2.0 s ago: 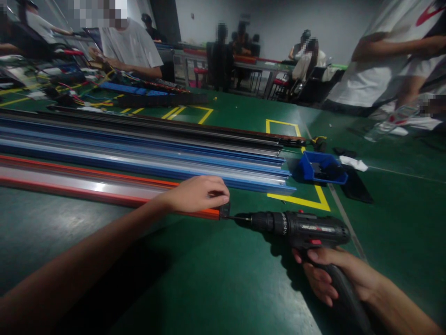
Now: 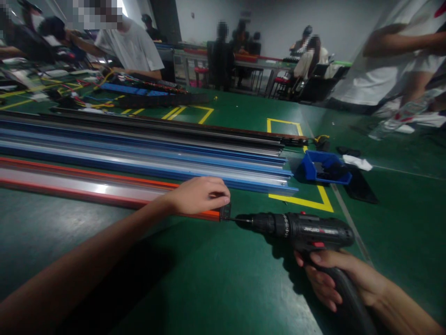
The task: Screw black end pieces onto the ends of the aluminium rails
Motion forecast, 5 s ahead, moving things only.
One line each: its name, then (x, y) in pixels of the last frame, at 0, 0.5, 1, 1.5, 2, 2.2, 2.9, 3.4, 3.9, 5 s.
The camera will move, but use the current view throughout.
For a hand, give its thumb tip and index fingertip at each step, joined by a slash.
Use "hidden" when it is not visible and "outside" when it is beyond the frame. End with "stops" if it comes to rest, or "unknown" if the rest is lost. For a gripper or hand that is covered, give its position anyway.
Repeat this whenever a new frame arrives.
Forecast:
left hand: (227, 200)/(227, 203) (228, 200)/(227, 203) (228, 201)/(228, 203) (228, 200)/(225, 204) (228, 200)/(224, 204) (228, 201)/(224, 204) (228, 200)/(225, 203) (230, 199)/(228, 199) (274, 210)/(275, 209) (267, 242)/(269, 242)
right hand: (312, 258)/(301, 264) (311, 257)/(304, 264) (311, 257)/(301, 264) (311, 257)/(302, 264) (311, 257)/(303, 265) (311, 256)/(303, 264) (310, 253)/(292, 256) (370, 267)/(337, 252) (410, 270)/(378, 250) (370, 279)/(341, 273)

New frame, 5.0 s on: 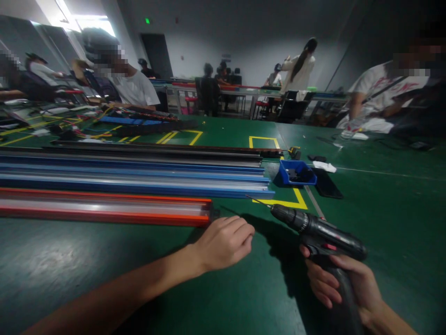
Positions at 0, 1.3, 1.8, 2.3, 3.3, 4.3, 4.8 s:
orange aluminium rail with black end piece: (108, 207) (108, 207) (108, 207) (108, 207) (112, 209) (119, 220) (119, 217)
left hand: (249, 236)/(251, 237) (223, 215)/(225, 225) (224, 217)/(225, 228) (224, 222)/(223, 231) (205, 229)/(213, 209) (221, 207)/(218, 212) (220, 213)/(211, 218)
right hand: (329, 255)/(308, 253) (329, 264)/(309, 273) (326, 268)/(306, 274) (325, 269)/(304, 277) (328, 259)/(306, 265) (310, 249)/(295, 248) (301, 247)/(287, 243)

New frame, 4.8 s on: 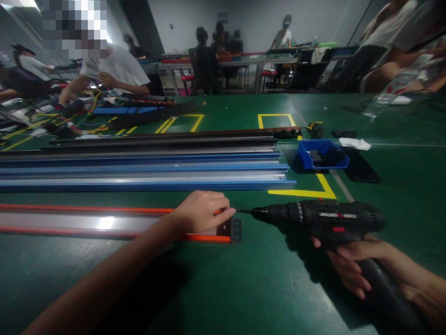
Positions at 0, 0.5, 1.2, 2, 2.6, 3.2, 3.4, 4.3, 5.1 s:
right hand: (338, 251)/(317, 244) (345, 256)/(321, 250) (347, 257)/(322, 249) (342, 252)/(315, 246) (330, 242)/(325, 254) (330, 242)/(321, 252) (332, 244)/(320, 252) (330, 239)/(322, 251) (331, 239)/(326, 253)

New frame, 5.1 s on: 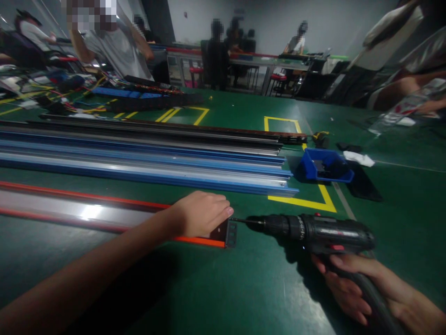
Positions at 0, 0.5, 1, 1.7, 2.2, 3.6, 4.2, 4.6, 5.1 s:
right hand: (330, 255)/(323, 269) (329, 255)/(318, 265) (330, 256)/(317, 262) (331, 261)/(322, 271) (331, 261)/(324, 271) (331, 257)/(319, 263) (328, 254)/(316, 264) (330, 257)/(317, 266) (331, 260)/(323, 271)

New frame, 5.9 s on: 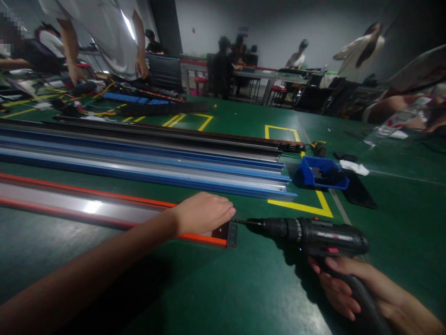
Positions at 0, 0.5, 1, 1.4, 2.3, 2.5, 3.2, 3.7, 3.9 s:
right hand: (326, 261)/(318, 270) (325, 258)/(313, 266) (326, 258)/(311, 265) (327, 260)/(313, 268) (324, 259)/(316, 270) (325, 259)/(316, 270) (325, 260)/(315, 269) (324, 260)/(313, 266) (325, 260)/(310, 264)

